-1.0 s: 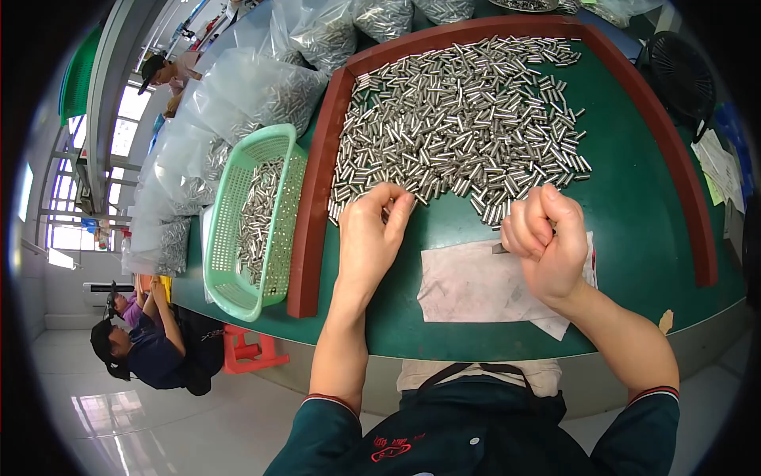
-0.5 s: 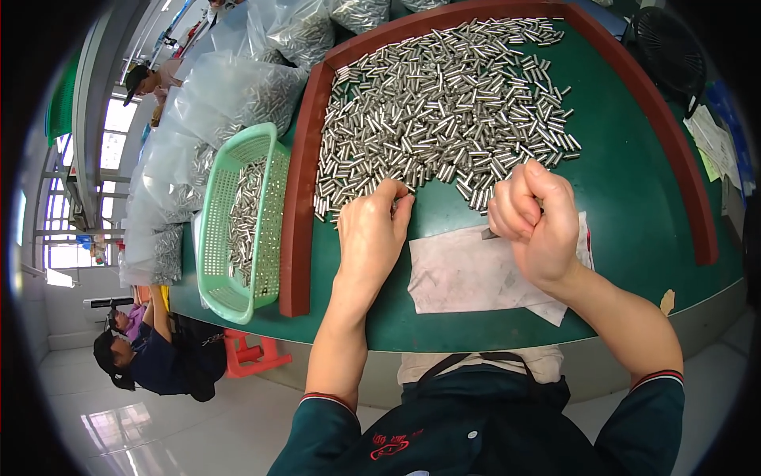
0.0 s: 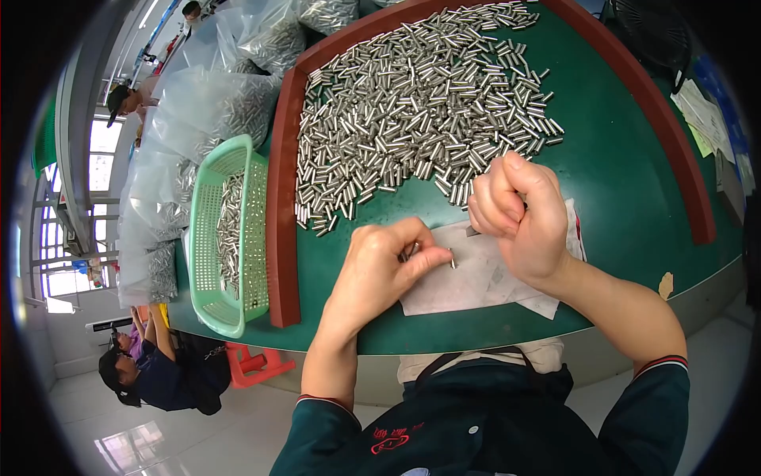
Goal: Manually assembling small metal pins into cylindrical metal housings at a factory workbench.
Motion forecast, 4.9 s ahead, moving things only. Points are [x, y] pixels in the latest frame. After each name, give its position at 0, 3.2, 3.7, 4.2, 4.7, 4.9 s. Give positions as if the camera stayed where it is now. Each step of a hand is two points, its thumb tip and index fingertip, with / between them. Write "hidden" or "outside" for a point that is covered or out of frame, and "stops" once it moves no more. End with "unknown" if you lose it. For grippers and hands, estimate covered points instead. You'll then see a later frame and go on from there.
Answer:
flat metal hand tool: [472, 231] hidden hidden [482, 248] [469, 245] [471, 241]
small metal cylinder: [452, 259] [456, 246] [453, 245] [453, 240] [399, 194] [395, 190]
handful of metal cylinders: [408, 251] [423, 257] [423, 255] [422, 246] [384, 230] [382, 226]
left hand: [439, 257]/[424, 253] [448, 252]/[436, 253] [447, 251]/[434, 252] [446, 245]/[435, 241] [384, 196]/[401, 202] [379, 190]/[398, 196]

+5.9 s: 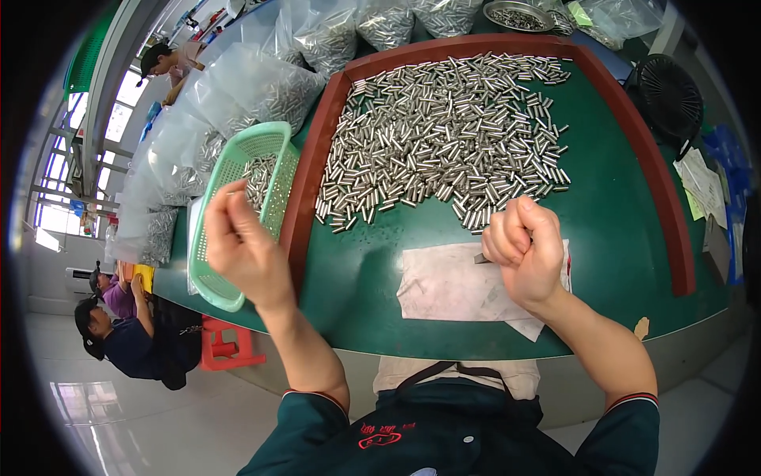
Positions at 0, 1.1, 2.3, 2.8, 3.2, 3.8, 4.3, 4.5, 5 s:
small metal cylinder: hidden [447, 245] [464, 261] [440, 236] hidden hidden hidden hidden hidden
small metal cylinder: hidden hidden hidden hidden hidden [436, 221] [457, 265] stops
left hand: [239, 193]/[245, 185] [431, 245]/[430, 239] [451, 267]/[447, 267] [432, 238]/[438, 234] [384, 197]/[388, 204] [430, 234]/[424, 219] [448, 273]/[446, 264] stops
right hand: [520, 200]/[525, 249] [519, 198]/[527, 247] [507, 216]/[514, 264] [504, 215]/[516, 261] unknown

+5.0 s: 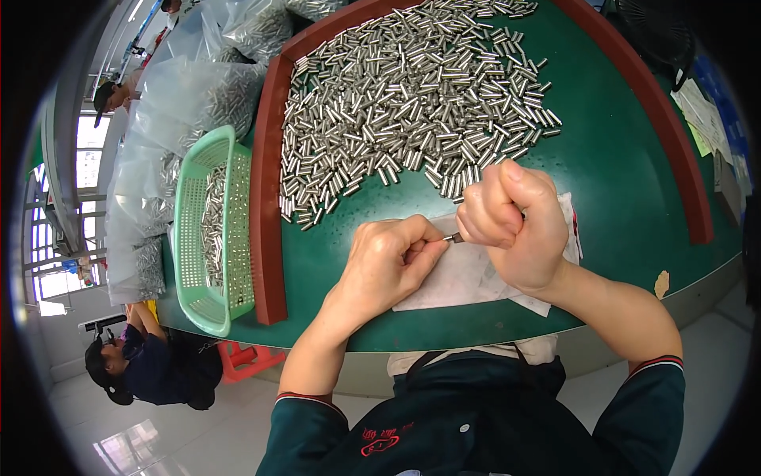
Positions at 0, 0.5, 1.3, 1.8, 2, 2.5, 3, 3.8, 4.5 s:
small metal cylinder: [447, 238] [449, 238] [447, 239] [435, 222] [402, 207] [388, 197] hidden hidden hidden
left hand: [433, 245]/[425, 244] [437, 245]/[428, 246] [434, 245]/[427, 244] [424, 228]/[419, 229] [392, 209]/[399, 205] [378, 189]/[404, 187] [366, 189]/[367, 177] [433, 245]/[425, 244] [434, 246]/[425, 246]
right hand: [500, 165]/[517, 224] [489, 167]/[506, 232] [501, 155]/[515, 219] [483, 164]/[506, 221] [489, 167]/[510, 224] [491, 159]/[510, 219] [490, 159]/[509, 218] [512, 155]/[521, 223] [504, 159]/[515, 227]

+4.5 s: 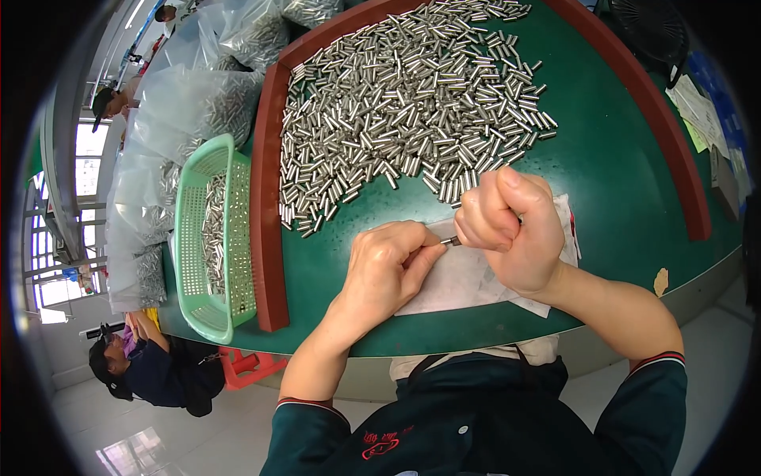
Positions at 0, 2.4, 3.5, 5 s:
small metal cylinder: [446, 242] [445, 235] [407, 211] hidden
left hand: [434, 250]/[425, 250] [432, 243]/[424, 243] [400, 213]/[399, 222] [392, 191]/[380, 193]

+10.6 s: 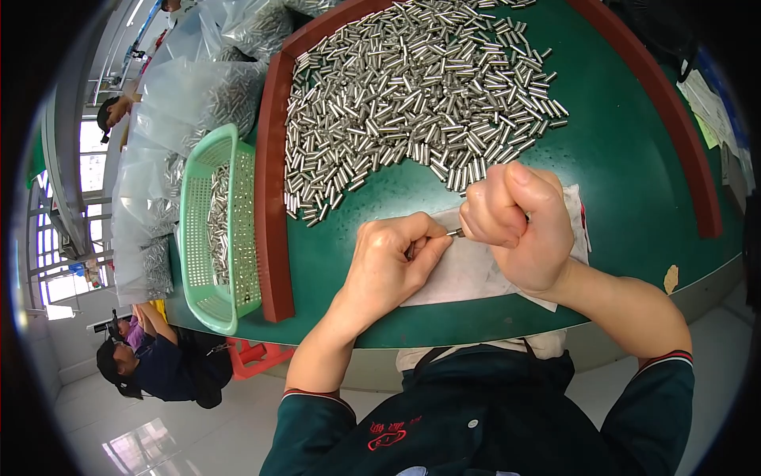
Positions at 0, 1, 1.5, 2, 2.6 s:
small metal cylinder: [452, 233] [360, 188] hidden hidden hidden
small metal cylinder: hidden hidden hidden [404, 146] [363, 164]
left hand: [438, 240]/[431, 241] [343, 189]/[358, 200] [390, 177]/[382, 175] [397, 155]/[392, 150] [348, 163]/[356, 170]

